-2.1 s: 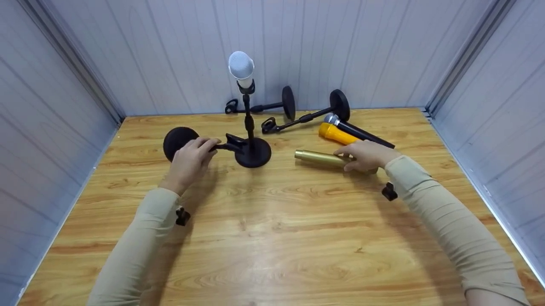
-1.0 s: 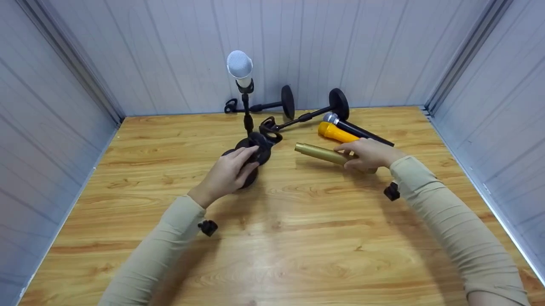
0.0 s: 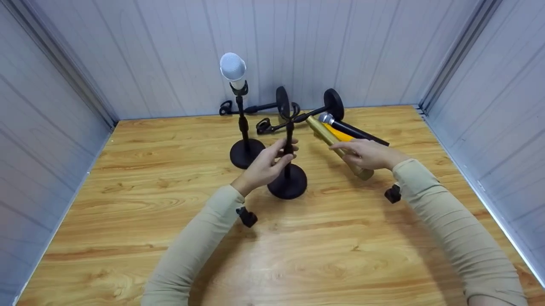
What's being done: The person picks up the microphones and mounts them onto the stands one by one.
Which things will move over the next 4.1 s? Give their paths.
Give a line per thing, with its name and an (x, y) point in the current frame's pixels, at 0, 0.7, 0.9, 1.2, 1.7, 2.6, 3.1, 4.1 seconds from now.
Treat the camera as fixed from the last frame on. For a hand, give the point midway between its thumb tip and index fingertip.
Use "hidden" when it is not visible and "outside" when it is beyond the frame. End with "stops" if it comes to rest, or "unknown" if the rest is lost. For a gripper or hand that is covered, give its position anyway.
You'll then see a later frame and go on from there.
gold microphone: (341, 149) (335, 163) (334, 162) (335, 162) (335, 163) (331, 168) (325, 171) (323, 90)
right hand: (334, 152) (329, 159) (329, 160) (331, 163) (336, 157) (324, 166) (321, 167) (309, 92)

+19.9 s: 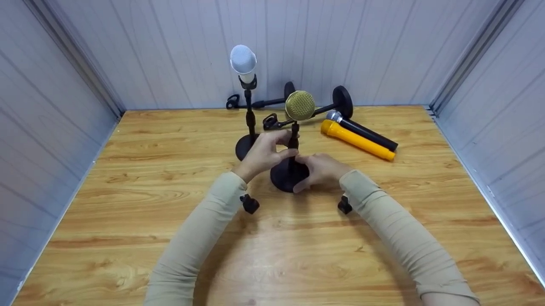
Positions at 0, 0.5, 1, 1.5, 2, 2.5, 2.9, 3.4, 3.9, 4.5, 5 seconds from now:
black microphone stand: (293, 144) (293, 142) (295, 131) (296, 125) stops
gold microphone: (299, 106) (299, 103) (301, 89) (303, 83) stops
left hand: (296, 145) (291, 151) (284, 163) (285, 158) (285, 158) (284, 158) (284, 159) (285, 158) (286, 158) (289, 166) (289, 166)
right hand: (291, 175) (289, 170) (292, 157) (294, 152) (294, 151) (299, 148) (329, 132) (346, 131) (344, 135) (344, 141) (348, 134)

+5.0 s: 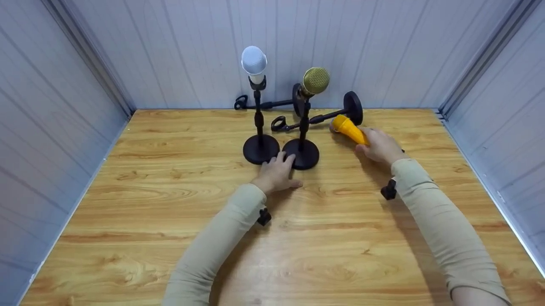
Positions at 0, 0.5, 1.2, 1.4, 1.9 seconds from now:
orange microphone: (362, 139) (374, 130) (391, 144) (395, 159) (392, 165)
black microphone with silver head: (368, 132) (360, 147) (360, 155) stops
left hand: (296, 167) (308, 158) (324, 152) (328, 148) (333, 125)
right hand: (356, 136) (369, 131) (383, 147) (386, 162) (383, 168)

